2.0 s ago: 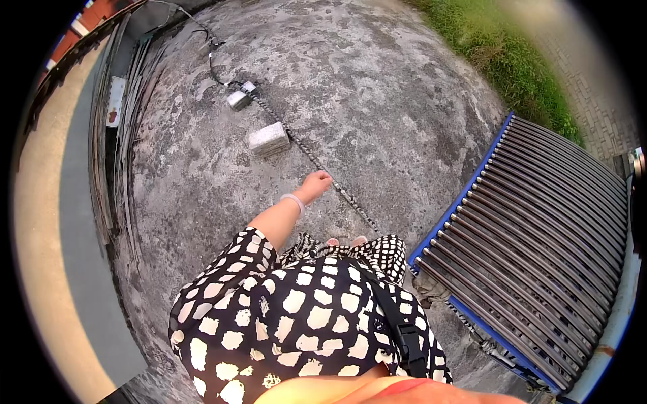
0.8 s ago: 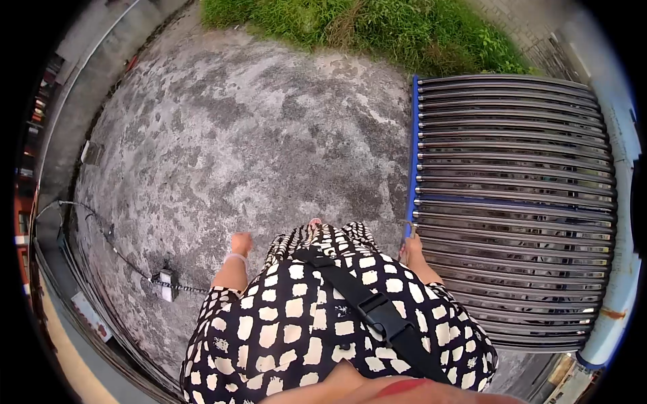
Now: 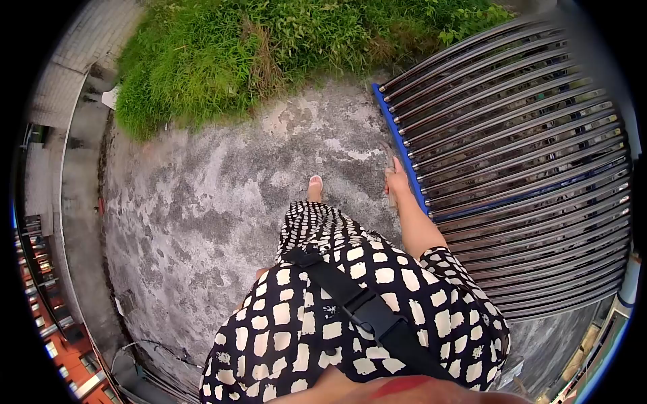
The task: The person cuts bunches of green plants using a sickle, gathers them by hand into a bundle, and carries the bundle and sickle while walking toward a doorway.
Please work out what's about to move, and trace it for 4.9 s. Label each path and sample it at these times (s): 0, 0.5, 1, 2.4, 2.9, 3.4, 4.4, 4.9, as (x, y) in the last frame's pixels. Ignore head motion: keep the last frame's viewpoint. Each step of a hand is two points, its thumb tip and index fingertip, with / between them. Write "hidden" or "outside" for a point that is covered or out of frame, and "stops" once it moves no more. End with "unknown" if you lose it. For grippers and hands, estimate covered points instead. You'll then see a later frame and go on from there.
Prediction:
sickle with wooden handle: (391, 162) (400, 158) (408, 93) (389, 28) (372, 23) (348, 12) (378, 31) (390, 17)
thin dry branch: hidden hidden hidden outside outside outside outside (253, 22)
left hand: (276, 269)/(274, 271) (255, 119)/(257, 121) (284, 112)/(282, 117) (362, 30)/(358, 35) (357, 24)/(351, 37) (346, 11)/(340, 18) outside (227, 31)/(222, 33)
right hand: (386, 171)/(394, 158) (393, 161)/(402, 157) (404, 98)/(408, 95) (386, 30)/(392, 30) (372, 22)/(374, 23) (348, 11)/(350, 12) (377, 32)/(380, 32) (388, 16)/(393, 18)

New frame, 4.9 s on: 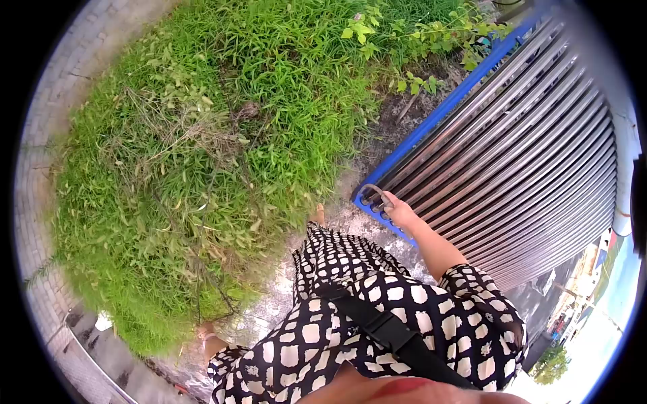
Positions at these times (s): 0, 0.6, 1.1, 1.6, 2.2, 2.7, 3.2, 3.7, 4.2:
sickle with wooden handle: (383, 198) (431, 163) (438, 90) (459, 70) (443, 54) (410, 34) (392, 45) (387, 63) (377, 60)
thin dry branch: (207, 283) (196, 301) (232, 209) hidden hidden hidden hidden hidden hidden
left hand: (212, 328)/(207, 329) (179, 356)/(177, 358) (161, 190)/(143, 200) (316, 58)/(312, 68) (386, 20)/(379, 19) (375, 42)/(377, 36) (330, 42)/(327, 34) (379, 56)/(378, 57) (352, 46)/(357, 45)
right hand: (384, 209)/(385, 192) (428, 171)/(433, 157) (438, 97)/(439, 90) (458, 74)/(458, 69) (443, 60)/(445, 55) (410, 41)/(413, 35) (397, 53)/(397, 43) (388, 65)/(390, 61) (378, 66)/(379, 59)

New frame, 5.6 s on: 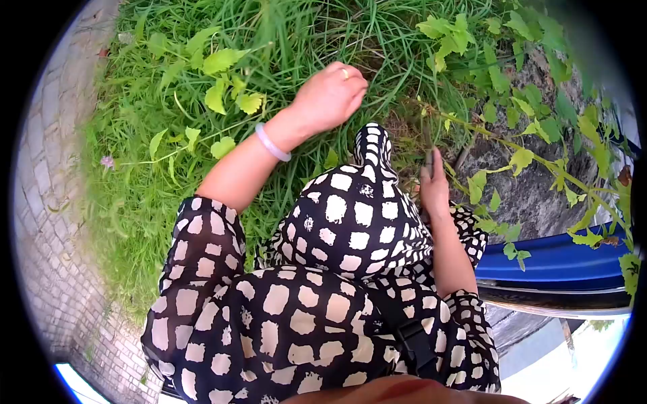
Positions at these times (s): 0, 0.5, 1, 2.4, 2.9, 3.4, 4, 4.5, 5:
sickle with wooden handle: (430, 160) (382, 119) (376, 130) (373, 114) (353, 110) (358, 119) (361, 98) (325, 93) (314, 99)
bundle of long green chives: hidden hidden (312, 75) (275, 86) (269, 87) (264, 101) (163, 102) (225, 86) (216, 100)
left hand: (360, 95)/(360, 87) (342, 108)/(341, 103) (351, 104)/(349, 102) (330, 108)/(312, 94) (312, 100)/(311, 101) (311, 107)/(310, 106) (117, 91)/(115, 88) (269, 85)/(271, 68) (264, 93)/(265, 88)
right hand: (423, 170)/(433, 147) (384, 134)/(388, 110) (379, 143)/(381, 123) (374, 138)/(379, 113) (361, 126)/(357, 105) (364, 137)/(357, 114) (359, 112)/(366, 89) (326, 105)/(328, 83) (318, 110)/(316, 88)

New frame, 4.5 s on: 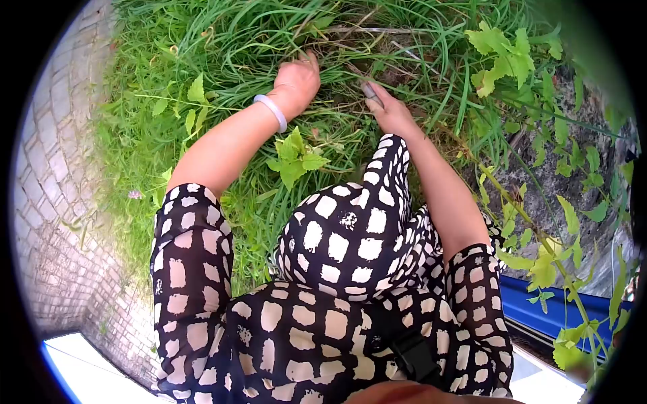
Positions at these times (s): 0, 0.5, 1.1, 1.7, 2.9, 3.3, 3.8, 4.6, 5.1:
sickle with wooden handle: (366, 88) (354, 92) (349, 97) (323, 80) (350, 133) (361, 129) (369, 129) (343, 140) (365, 84)
bundle of long green chives: (258, 71) (248, 85) (244, 90) (232, 89) (141, 153) (199, 134) (276, 170) (264, 167) (211, 141)
left hand: (307, 73)/(310, 54) (301, 81)/(302, 76) (291, 84)/(291, 85) (275, 78)/(275, 78) (101, 144)/(93, 143) (186, 67)/(184, 44) (333, 148)/(318, 140) (300, 147)/(300, 145) (202, 147)/(195, 136)
right hand: (367, 101)/(370, 76) (357, 105)/(357, 81) (352, 113)/(352, 89) (330, 92)/(328, 72) (388, 169)/(381, 141) (399, 175)/(394, 147) (406, 174)/(403, 146) (361, 156)/(348, 132) (382, 124)/(383, 88)

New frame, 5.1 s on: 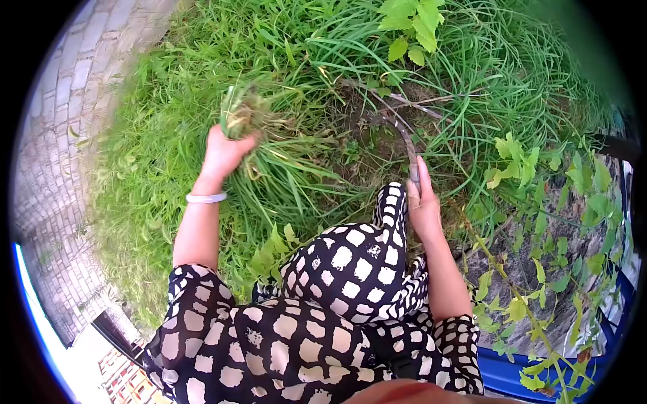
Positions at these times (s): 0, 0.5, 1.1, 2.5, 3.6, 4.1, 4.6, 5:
sickle with wooden handle: (409, 149) (408, 114) (347, 199) (364, 107) (375, 111) (343, 101) (379, 107) (387, 136)
bundle of long green chives: (265, 136) (252, 124) (263, 133) (271, 118) (268, 97) (260, 81) (193, 92) (112, 139)
left hand: (255, 136)/(251, 123) (294, 134)/(297, 133) (304, 161)/(307, 158) (318, 107)/(319, 105) (321, 110)/(324, 104) (313, 84)/(316, 81) (150, 91)/(143, 89) (120, 135)/(110, 134)
right hand: (410, 185)/(422, 158) (401, 136)/(412, 112) (386, 237)/(383, 212) (365, 118)/(365, 96) (373, 123)/(384, 103) (347, 115)/(348, 97) (376, 128)/(387, 109) (386, 154)/(393, 134)

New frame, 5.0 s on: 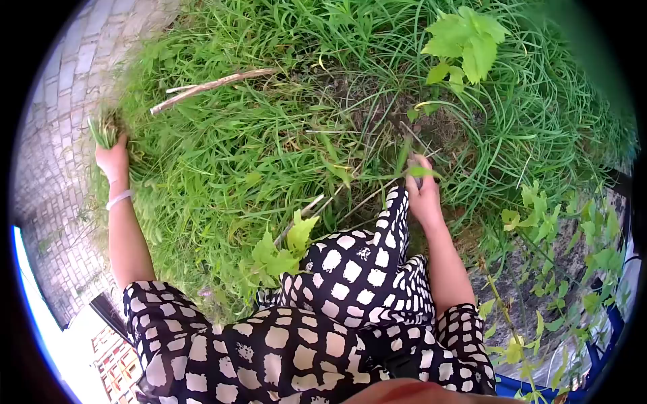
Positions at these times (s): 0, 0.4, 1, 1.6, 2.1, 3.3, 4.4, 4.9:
sickle with wooden handle: (411, 157) (429, 145) (419, 131) (445, 186) (471, 181) (440, 186) (479, 131) (473, 156)
bundle of long green chives: (113, 136) (289, 74) (348, 61) (362, 45) (450, 91) (396, 82) (436, 59) (415, 40)
left hand: (121, 132)/(110, 131) (339, 110)/(342, 110) (393, 101)/(393, 96) (377, 84)/(398, 83) (471, 149)/(473, 143) (400, 116)/(416, 120) (477, 99)/(491, 93) (453, 80)/(456, 78)
right hand: (409, 175)/(418, 155) (419, 154)/(431, 143) (415, 127)/(418, 120) (433, 198)/(442, 186) (469, 176)/(473, 174) (427, 193)/(434, 186) (478, 129)/(483, 122) (471, 163)/(473, 155)

